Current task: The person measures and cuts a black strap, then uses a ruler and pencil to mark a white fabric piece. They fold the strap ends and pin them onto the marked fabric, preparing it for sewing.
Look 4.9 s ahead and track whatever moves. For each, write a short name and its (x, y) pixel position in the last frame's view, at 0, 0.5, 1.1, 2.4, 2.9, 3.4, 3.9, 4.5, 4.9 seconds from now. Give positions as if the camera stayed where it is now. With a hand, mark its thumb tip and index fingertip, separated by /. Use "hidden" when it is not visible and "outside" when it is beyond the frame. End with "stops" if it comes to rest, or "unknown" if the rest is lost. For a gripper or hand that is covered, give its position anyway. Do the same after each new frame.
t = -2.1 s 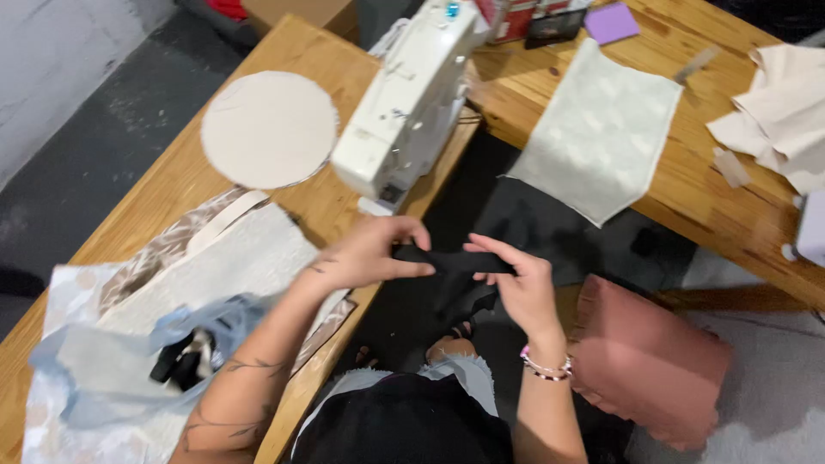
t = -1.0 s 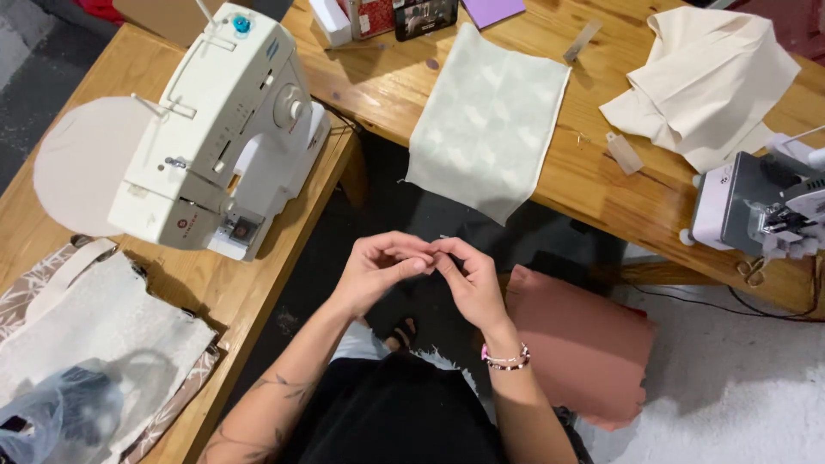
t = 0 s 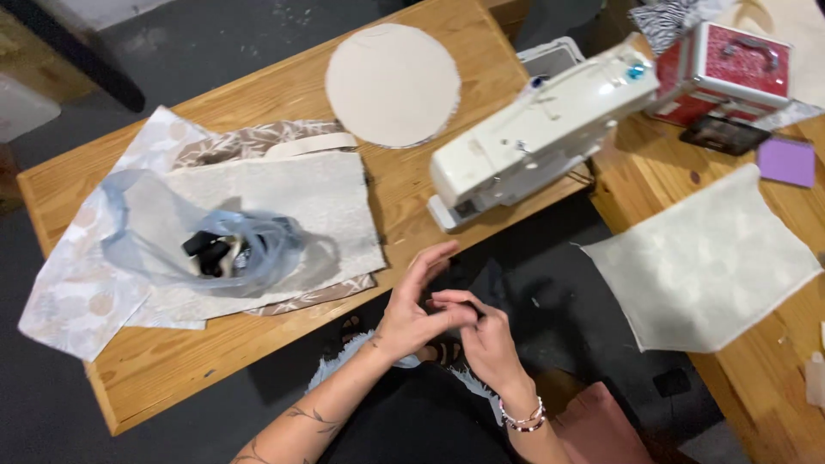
black strap: (474, 303) (365, 306) (283, 303) (316, 147) (300, 192) (254, 232) (154, 241) (96, 304) (130, 298)
blue plastic bag of straps: (213, 245) (213, 245) (213, 245) (404, 144) (426, 118) stops
left hand: (473, 316)/(456, 246) (323, 355)/(310, 349) (148, 352)/(152, 338) (192, 297)/(180, 293) (180, 338)/(168, 335) (107, 348)/(86, 344) (77, 287)/(107, 292) outside outside
right hand: (455, 308)/(436, 300) (431, 254)/(423, 239) (445, 225)/(441, 228) (404, 25)/(428, 19) (371, 70)/(380, 45) (357, 143)/(375, 127) (126, 313)/(112, 292) (231, 328)/(238, 328) (247, 305)/(252, 287)

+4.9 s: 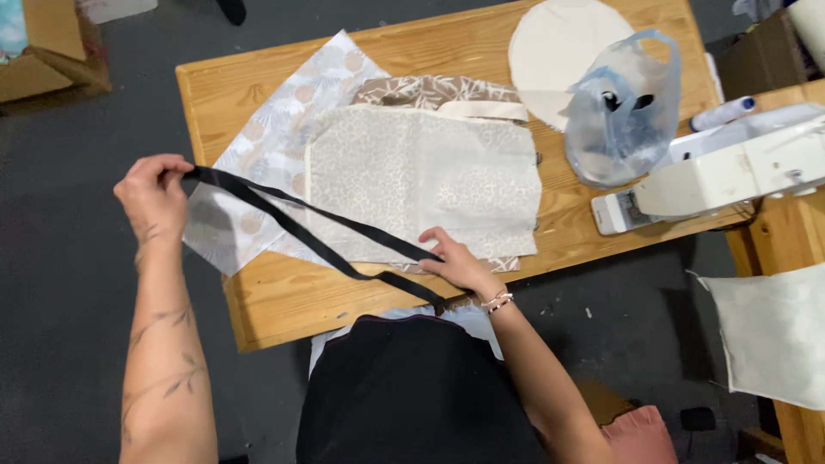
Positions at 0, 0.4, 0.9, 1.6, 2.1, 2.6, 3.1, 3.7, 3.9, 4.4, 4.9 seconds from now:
black strap: (316, 228) (323, 229) (339, 251) (362, 249) (422, 211) (549, 176) (561, 199) (484, 220) (469, 233) (441, 243) (384, 202)
left hand: (169, 180)/(188, 167) (213, 180)/(224, 178) (304, 220)/(325, 224) (375, 217)/(379, 191) (428, 235)/(431, 224) (407, 269)/(410, 286) (358, 251)/(363, 264) (306, 205)/(285, 196) (312, 203)/(304, 200) (298, 181)/(295, 184) (247, 104)/(244, 96)
right hand: (419, 263)/(422, 245) (422, 252)/(417, 241) (322, 243)/(334, 219) (357, 250)/(354, 249) (392, 210)/(385, 191) (684, 87)/(676, 80) (732, 144)/(729, 145) (671, 235)/(666, 227) (647, 261)/(644, 260) (605, 303)/(593, 298) (524, 291)/(527, 286)

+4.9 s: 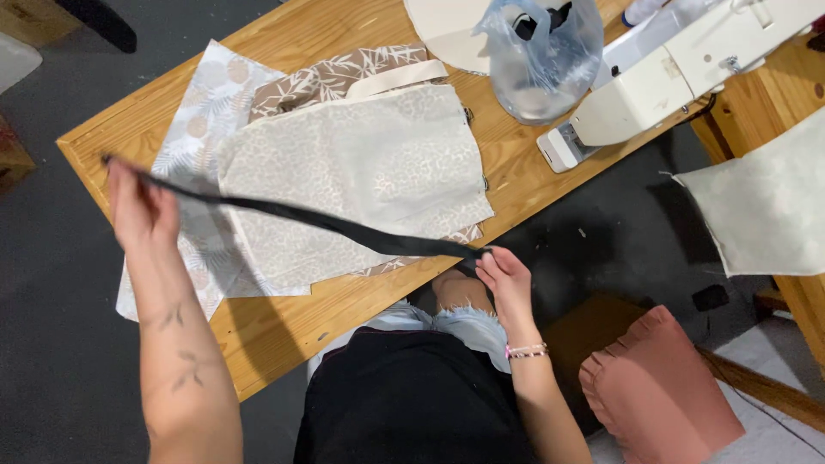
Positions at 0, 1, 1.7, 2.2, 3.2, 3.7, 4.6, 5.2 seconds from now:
black strap: (309, 218) (378, 215) (389, 219) (390, 224) (367, 192) (365, 195) (363, 199) (378, 200)
left hand: (124, 165)/(117, 157) (449, 124)/(453, 106) (456, 130)/(460, 112) (450, 134)/(457, 115) (445, 131)/(448, 125) (344, 202)/(341, 188) (357, 218)/(364, 200) (380, 222)/(356, 157)
right hand: (484, 258)/(487, 251) (477, 190)/(484, 180) (477, 183)/(484, 177) (475, 184)/(482, 178) (465, 180)/(446, 125) stops

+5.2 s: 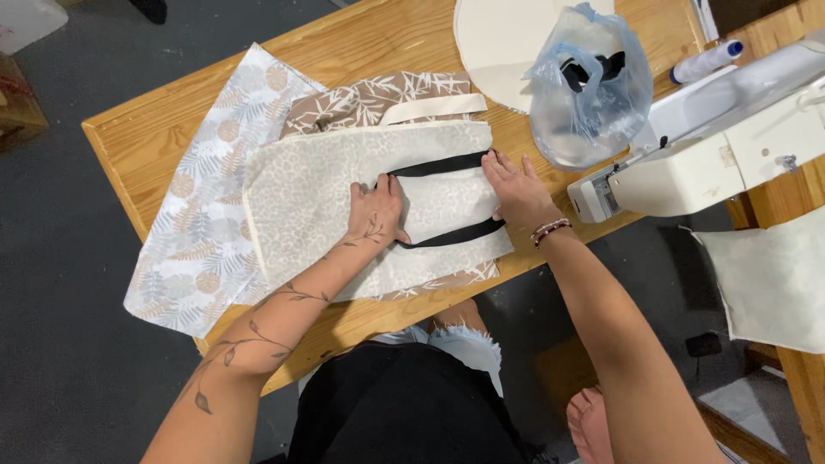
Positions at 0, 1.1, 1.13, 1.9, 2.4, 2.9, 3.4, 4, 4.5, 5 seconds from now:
black strap: (406, 226) (389, 199) (389, 199) (377, 194) (389, 199) (603, 361) (773, 441) outside outside outside
left hand: (405, 249)/(390, 181) (416, 244)/(416, 225) (418, 245)/(419, 227) (457, 220)/(460, 206) (486, 161)/(483, 153) (581, 324)/(603, 327) (745, 445)/(741, 416) outside outside outside
right hand: (498, 220)/(485, 161) (497, 231)/(510, 215) (497, 231)/(509, 216) (495, 223)/(503, 214) (510, 242)/(520, 230) (640, 388)/(630, 363) (789, 452)/(803, 455) outside outside outside

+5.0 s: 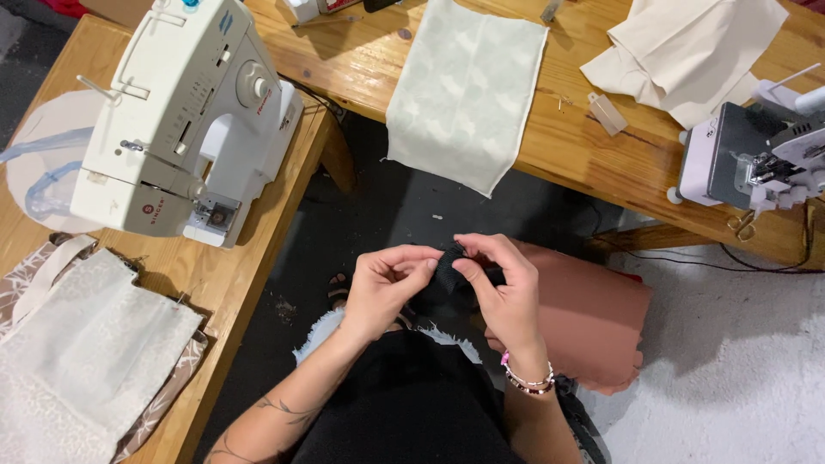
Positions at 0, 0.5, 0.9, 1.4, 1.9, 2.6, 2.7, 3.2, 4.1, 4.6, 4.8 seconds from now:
black strap: (449, 271) (436, 277) (468, 254) (477, 240) (386, 253) (265, 314) (234, 338) (208, 347) outside outside outside
left hand: (435, 268)/(440, 255) (448, 285)/(444, 248) (437, 286)/(438, 299) (349, 292)/(338, 307) (238, 343)/(243, 345) (156, 438)/(155, 436) outside (30, 438)/(38, 430) (487, 360)/(472, 354) outside outside
right hand: (453, 257)/(456, 237) (445, 263)/(442, 265) (522, 218)/(517, 215) (614, 191)/(610, 188) (531, 166)/(532, 163) (367, 195)/(368, 193) (337, 212)/(336, 209) (363, 267)/(363, 263) outside outside unknown

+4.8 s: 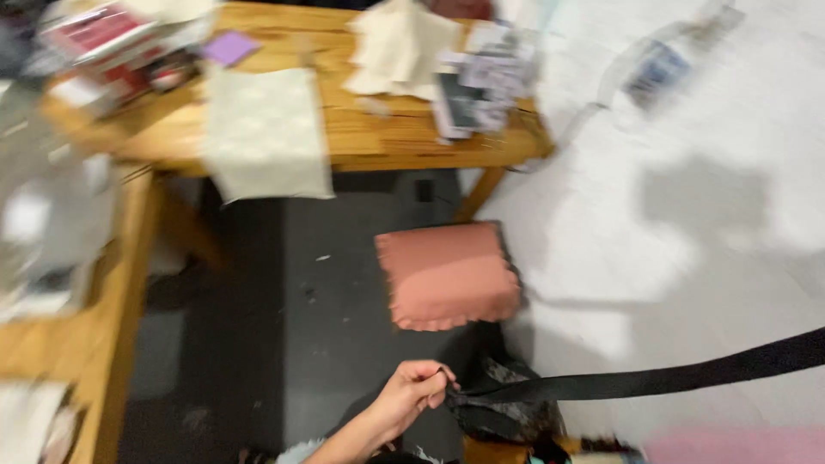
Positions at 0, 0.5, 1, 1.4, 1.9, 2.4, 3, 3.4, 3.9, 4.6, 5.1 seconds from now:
black strap: (657, 380) (139, 278) outside outside outside outside outside outside outside (234, 214) (269, 147)
long metal ruler: (538, 280) (229, 165) outside outside stops
left hand: (448, 378)/(454, 382) (133, 463)/(141, 455) outside outside outside outside outside outside outside (154, 205)/(129, 241) (273, 139)/(263, 126)

